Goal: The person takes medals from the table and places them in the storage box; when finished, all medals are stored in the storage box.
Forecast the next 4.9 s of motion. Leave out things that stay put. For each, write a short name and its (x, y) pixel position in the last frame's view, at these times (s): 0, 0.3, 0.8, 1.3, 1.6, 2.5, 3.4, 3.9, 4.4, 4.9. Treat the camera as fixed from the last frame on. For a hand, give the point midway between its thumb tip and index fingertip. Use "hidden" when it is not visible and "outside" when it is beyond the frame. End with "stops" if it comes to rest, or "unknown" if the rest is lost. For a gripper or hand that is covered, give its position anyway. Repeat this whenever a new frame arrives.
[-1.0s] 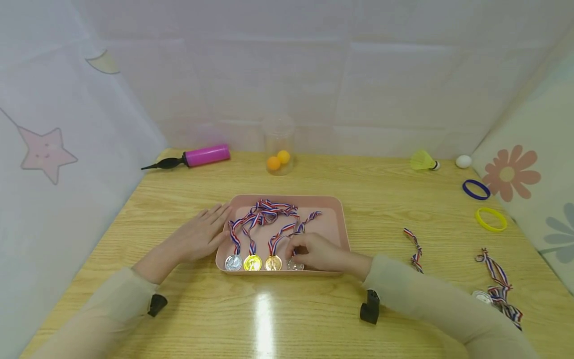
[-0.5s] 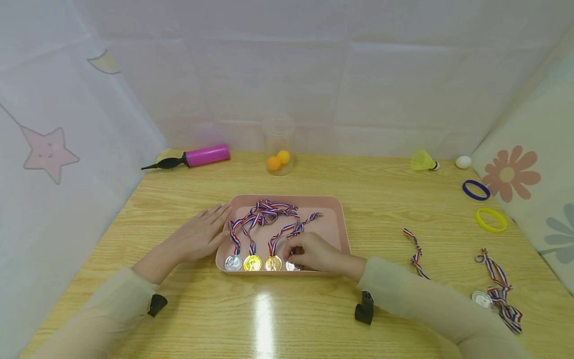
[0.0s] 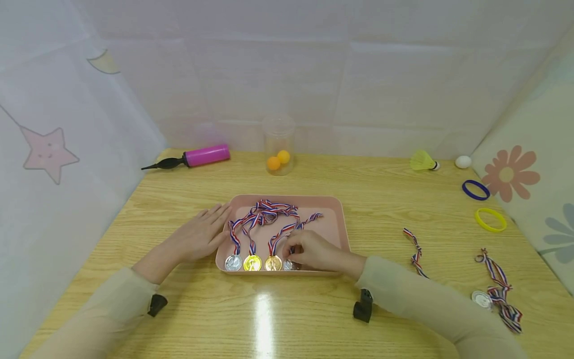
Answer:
dark silver medal with striped ribbon: (418, 263) (418, 263) (418, 263) (418, 263) (426, 288) (425, 270) (416, 223) (368, 222) (326, 242) (316, 247)
right hand: (279, 260) (287, 250) (336, 225) (403, 253) (414, 268) (424, 258) (415, 214) (365, 213) (318, 233) (307, 234)

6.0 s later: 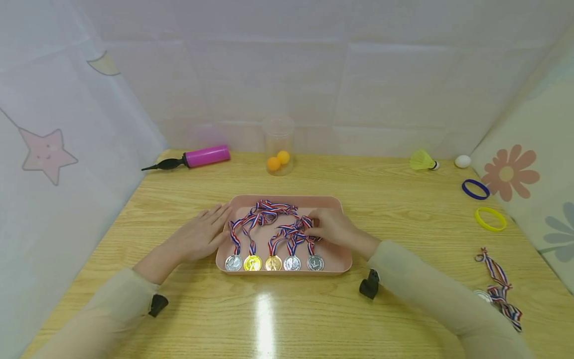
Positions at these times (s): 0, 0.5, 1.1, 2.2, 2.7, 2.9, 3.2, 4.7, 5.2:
shiny medal with knotted striped ribbon: (497, 290) (497, 290) (497, 290) (497, 290) (483, 284) (484, 284) (484, 283) (442, 212) (415, 190)
right hand: (301, 233) (294, 230) (311, 209) (459, 262) (466, 285) (468, 283) (468, 281) (434, 211) (419, 181)

